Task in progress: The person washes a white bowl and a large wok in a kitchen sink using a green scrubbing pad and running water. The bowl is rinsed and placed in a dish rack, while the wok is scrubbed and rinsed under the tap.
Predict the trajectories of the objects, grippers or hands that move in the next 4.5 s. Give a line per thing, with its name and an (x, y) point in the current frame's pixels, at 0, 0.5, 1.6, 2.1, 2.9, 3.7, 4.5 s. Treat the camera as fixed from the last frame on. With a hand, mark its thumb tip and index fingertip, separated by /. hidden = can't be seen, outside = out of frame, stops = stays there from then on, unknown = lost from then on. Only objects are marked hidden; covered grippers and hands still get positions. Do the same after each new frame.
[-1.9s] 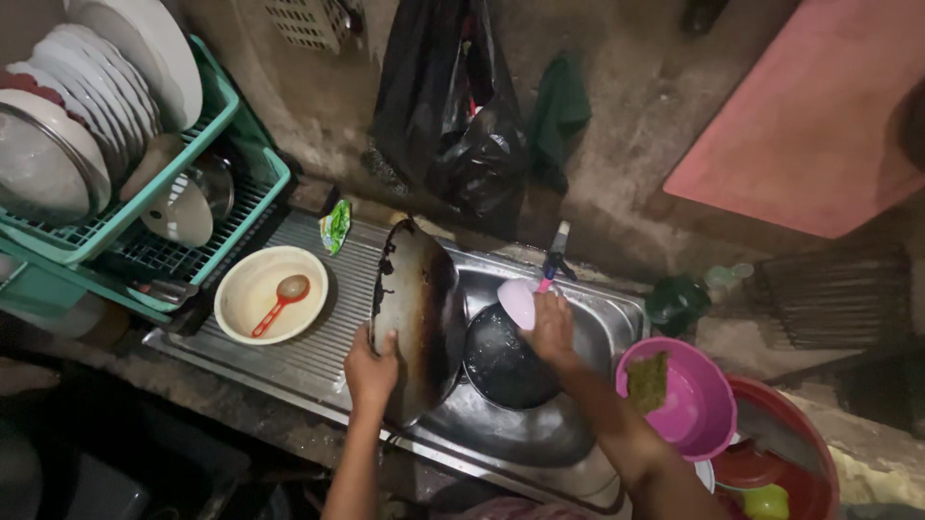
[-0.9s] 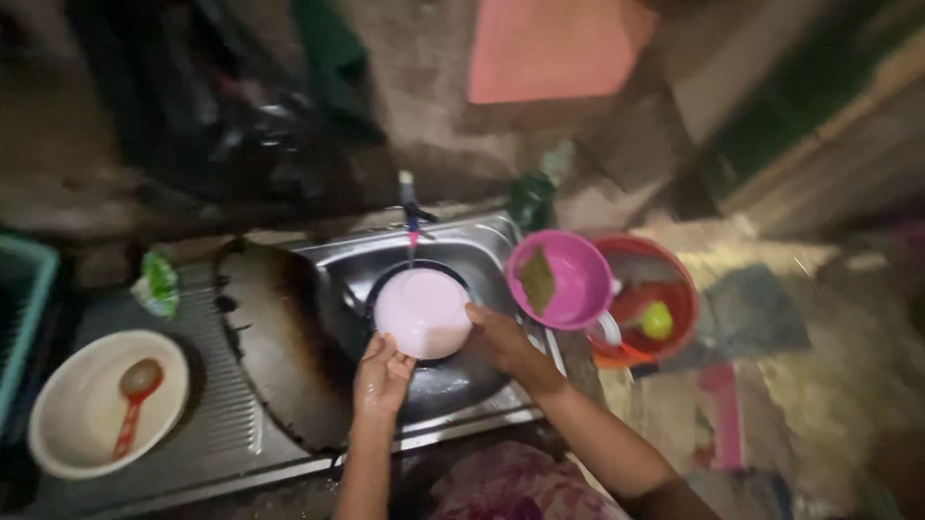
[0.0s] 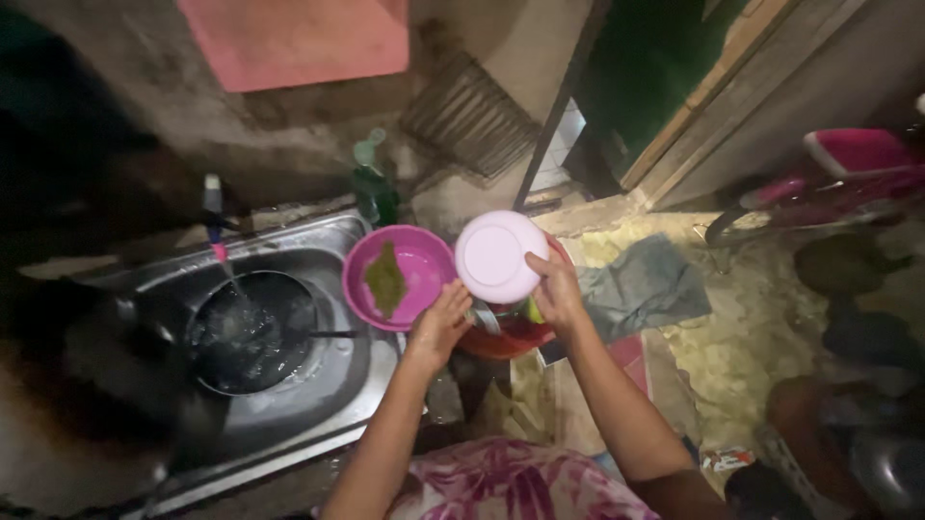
small white bowl: (502, 257) (539, 303) (557, 289) (533, 281) stops
pink plastic basin with green scrubbing pad: (400, 277) (400, 277) (400, 277) (400, 277) (400, 277) (400, 277) (377, 252)
left hand: (445, 289)/(461, 283) (502, 307)/(502, 311) (508, 319)/(512, 318) (367, 332)/(376, 316) (84, 393)/(177, 380) (270, 332)/(281, 328) (281, 335)/(292, 330)
right hand: (529, 257)/(526, 234) (552, 301)/(550, 272) (530, 291)/(538, 271) (402, 320)/(390, 302) (285, 316)/(278, 311) (325, 334)/(323, 314) (380, 311)/(378, 296)

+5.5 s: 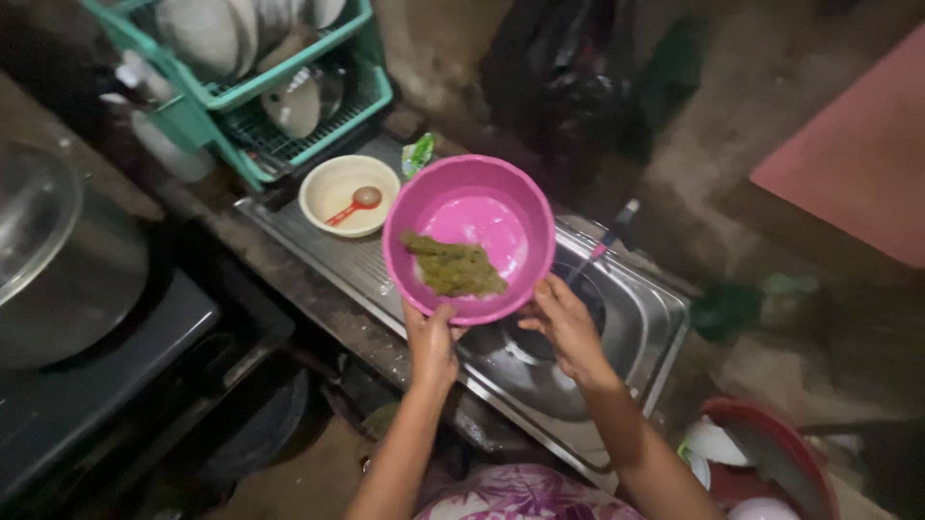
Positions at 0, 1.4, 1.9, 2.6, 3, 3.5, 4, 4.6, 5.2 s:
large metal wok: (484, 334) (484, 334) (442, 214) (466, 226) (485, 241) (513, 316) (578, 307) (570, 295) (544, 280)
pink plastic basin with green scrubbing pad: (468, 240) (375, 262) (370, 257) stops
left hand: (452, 308)/(420, 273) (378, 285)/(371, 283) (416, 293)/(420, 298) (439, 306)/(447, 301) (450, 333)/(438, 315) (461, 349)/(440, 316) (499, 321)/(455, 278) (495, 327)/(452, 281) (482, 316)/(443, 271)
right hand: (540, 286)/(527, 275) (487, 239)/(485, 234) (430, 179)/(481, 154) (476, 208)/(511, 170) (549, 242)/(581, 203) (597, 340)/(615, 316) (627, 350)/(662, 328) (612, 366)/(657, 353) (586, 375)/(602, 370)

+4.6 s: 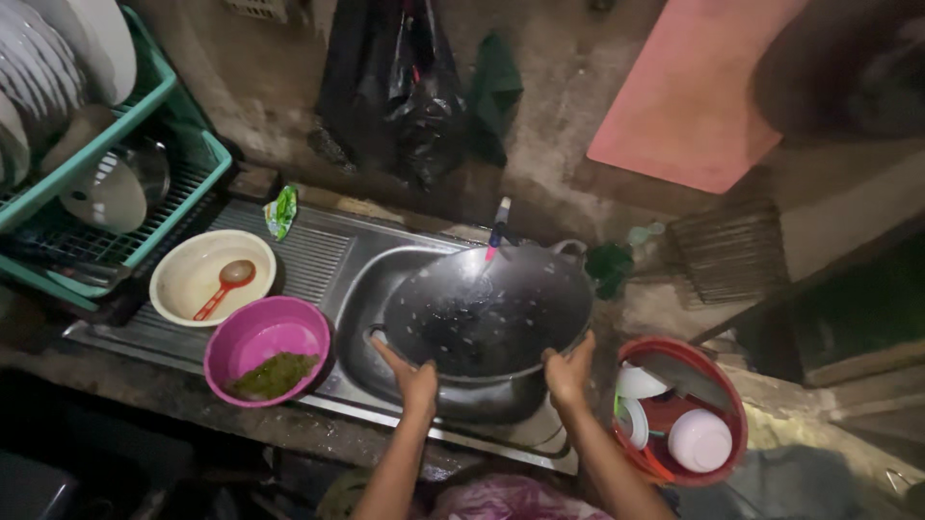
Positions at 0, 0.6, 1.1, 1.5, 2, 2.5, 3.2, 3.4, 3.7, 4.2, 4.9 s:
large metal wok: (488, 312) (461, 305) (460, 300) (457, 309) (457, 299) (457, 306) (461, 306) (459, 301) (463, 299) (468, 298) (457, 303)
left hand: (432, 366)/(371, 339) (414, 359)/(358, 332) (407, 338)/(387, 316) (456, 333)/(446, 311) (455, 322)/(450, 303) (454, 320)/(450, 298) (426, 314)/(425, 296) (396, 288)/(386, 265) (388, 286)/(380, 262) (397, 290)/(386, 268) (382, 288)/(377, 268)
right hand: (548, 352)/(578, 323) (530, 367)/(541, 355) (513, 317)/(519, 302) (475, 302)/(487, 279) (461, 289)/(464, 271) (475, 283)/(480, 263) (463, 280)/(463, 261) (438, 300)/(429, 284) (430, 283)/(429, 261) (390, 313)/(385, 291) (478, 315)/(477, 295)

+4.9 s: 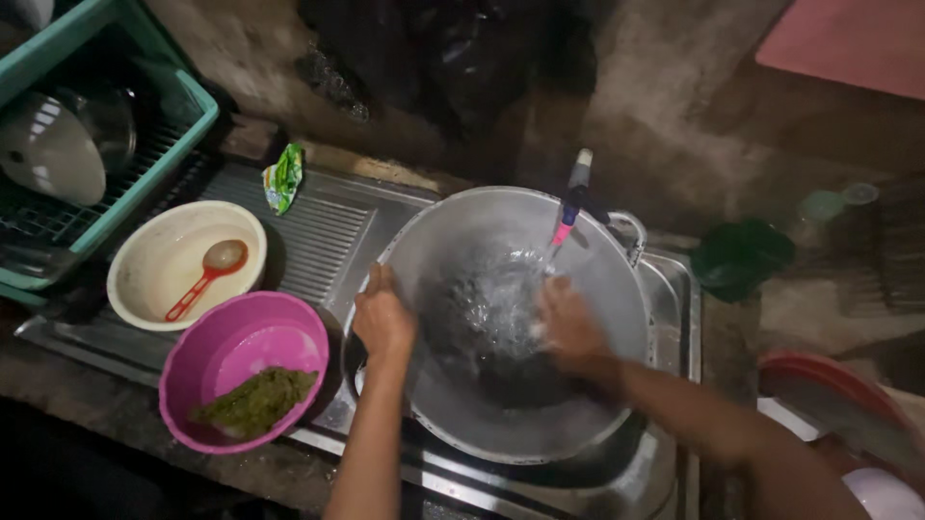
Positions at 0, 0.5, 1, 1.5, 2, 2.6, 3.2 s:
large metal wok: (512, 324) (514, 319) (512, 308) (522, 319) (525, 315) (518, 297) (533, 278)
left hand: (394, 295)/(384, 263) (396, 299)/(384, 267) (399, 313)/(369, 273) (392, 320)/(381, 304) (566, 399)/(530, 367) (532, 394)/(554, 383) (515, 283)/(540, 268)
right hand: (539, 330)/(535, 300) (436, 405)/(428, 368) (622, 320)/(653, 284) (644, 309)/(659, 300) (661, 306)/(660, 284) (648, 290)/(640, 289) (649, 257)/(636, 264)

